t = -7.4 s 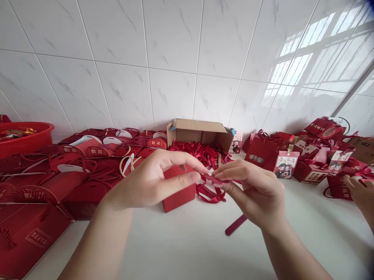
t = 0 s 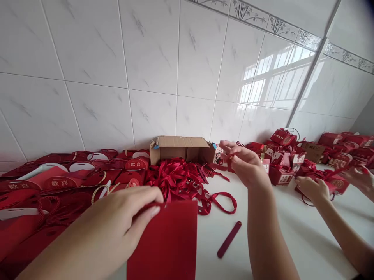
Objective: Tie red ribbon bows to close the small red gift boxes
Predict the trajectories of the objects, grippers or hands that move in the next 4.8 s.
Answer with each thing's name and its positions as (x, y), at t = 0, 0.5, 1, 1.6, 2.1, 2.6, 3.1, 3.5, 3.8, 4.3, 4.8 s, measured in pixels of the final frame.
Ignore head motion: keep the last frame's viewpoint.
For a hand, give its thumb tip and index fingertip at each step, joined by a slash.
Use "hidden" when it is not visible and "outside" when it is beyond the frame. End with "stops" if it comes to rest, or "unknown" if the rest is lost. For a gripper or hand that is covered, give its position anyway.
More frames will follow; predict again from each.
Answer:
plain red tapered gift bag: hidden (185, 214) (188, 199) (191, 198) (189, 191) (186, 224) (188, 203) (183, 217) (183, 221) (185, 214) (181, 232)
red leather handle strap: (231, 163) (192, 172) (197, 170) (192, 172) (184, 170) (152, 185) (177, 202) (174, 202) (172, 202) (164, 197) (171, 222)
right hand: (229, 156)/(229, 156) (190, 183)/(190, 185) (192, 175)/(200, 165) (183, 174)/(197, 176) (194, 168)/(205, 168) (180, 209)/(194, 200) (193, 203)/(205, 205) (189, 213)/(205, 212) (191, 216)/(206, 214) (203, 215)/(217, 213) (197, 229)/(209, 224)

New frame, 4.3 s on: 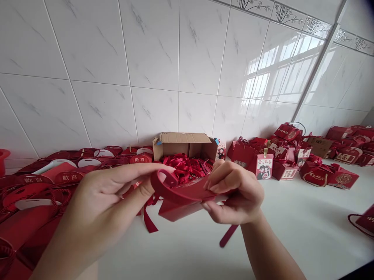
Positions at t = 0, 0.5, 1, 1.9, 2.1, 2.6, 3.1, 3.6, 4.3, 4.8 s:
plain red tapered gift bag: (186, 202) (182, 218) (182, 217) (184, 220) (195, 203) (192, 184) (190, 176) (187, 201) (196, 201) (264, 175)
red leather handle strap: (165, 187) (172, 209) (171, 206) (172, 211) (173, 218) (186, 210) (189, 203) (188, 187) (189, 159) hidden
left hand: (166, 176)/(175, 173) (187, 202)/(200, 199) (181, 199)/(191, 205) (185, 201)/(196, 202) (183, 214)/(199, 215) (182, 195)/(199, 194) (182, 191)/(198, 190) (184, 182)/(184, 179) (189, 170)/(177, 156) (169, 167)/(159, 145)
right hand: (202, 203)/(216, 201) (197, 216)/(208, 211) (201, 215)/(214, 209) (200, 214)/(213, 208) (200, 215)/(212, 210) (206, 194)/(211, 193) (207, 180)/(201, 181) (198, 184)/(199, 188) (199, 167)/(203, 170) (268, 144)/(272, 139)

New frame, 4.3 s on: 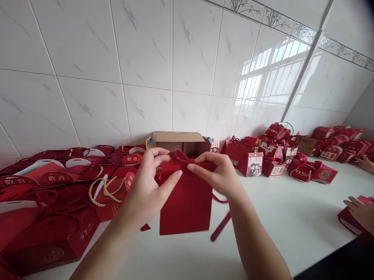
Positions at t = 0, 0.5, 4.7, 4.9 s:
plain red tapered gift bag: (186, 198) (252, 172) (290, 179) (290, 179)
red leather handle strap: (180, 158) hidden (296, 160) (296, 160)
small red gift box with petal flaps: hidden hidden (165, 252) (172, 259)
left hand: (179, 169)/(168, 155) (159, 165)/(149, 144) (168, 277)/(151, 242) outside/(153, 236)
right hand: (189, 165)/(194, 168) (256, 143)/(260, 138) unknown

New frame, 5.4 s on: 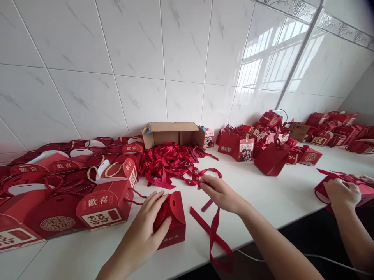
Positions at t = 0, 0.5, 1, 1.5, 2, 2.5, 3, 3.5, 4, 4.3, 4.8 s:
red satin ribbon: (215, 236) (212, 239) (209, 244) (206, 240) (193, 238) (201, 189) (181, 241) (182, 242) (161, 211) (151, 219) (168, 205)
left hand: (167, 214)/(169, 194) (170, 207)/(178, 193) (175, 202)/(176, 195) (172, 200)/(178, 198) (167, 194)/(170, 199) (159, 210)/(158, 202) (146, 208)/(142, 205) (145, 209)/(146, 209) unknown
right hand: (199, 184)/(203, 192) (186, 193)/(190, 202) (182, 198)/(190, 208) (180, 202)/(187, 213) (175, 193)/(174, 183) (254, 146)/(242, 154) (165, 197)/(173, 214) (152, 205)/(156, 218) (189, 207)/(185, 202) (190, 209)/(192, 227) (202, 181)/(198, 184)

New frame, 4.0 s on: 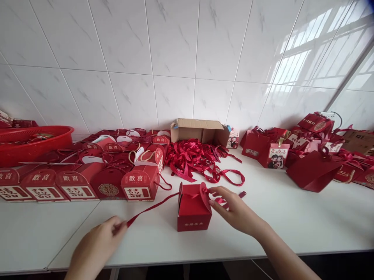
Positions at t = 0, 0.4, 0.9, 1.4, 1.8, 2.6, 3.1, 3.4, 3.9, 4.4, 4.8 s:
red satin ribbon: (184, 195) (175, 200) (192, 190) (190, 193) (191, 192) (186, 186) (188, 184) (195, 156) (195, 162) (196, 168) (198, 189)
right hand: (211, 198)/(207, 193) (211, 200)/(211, 218) (226, 176)/(221, 178) (229, 189)/(227, 193) (233, 178)/(233, 175) (224, 147)/(224, 153) (223, 139)/(222, 144) (205, 141)/(203, 142) (197, 154)/(193, 158) (207, 154)/(193, 152) (246, 186)/(247, 198)

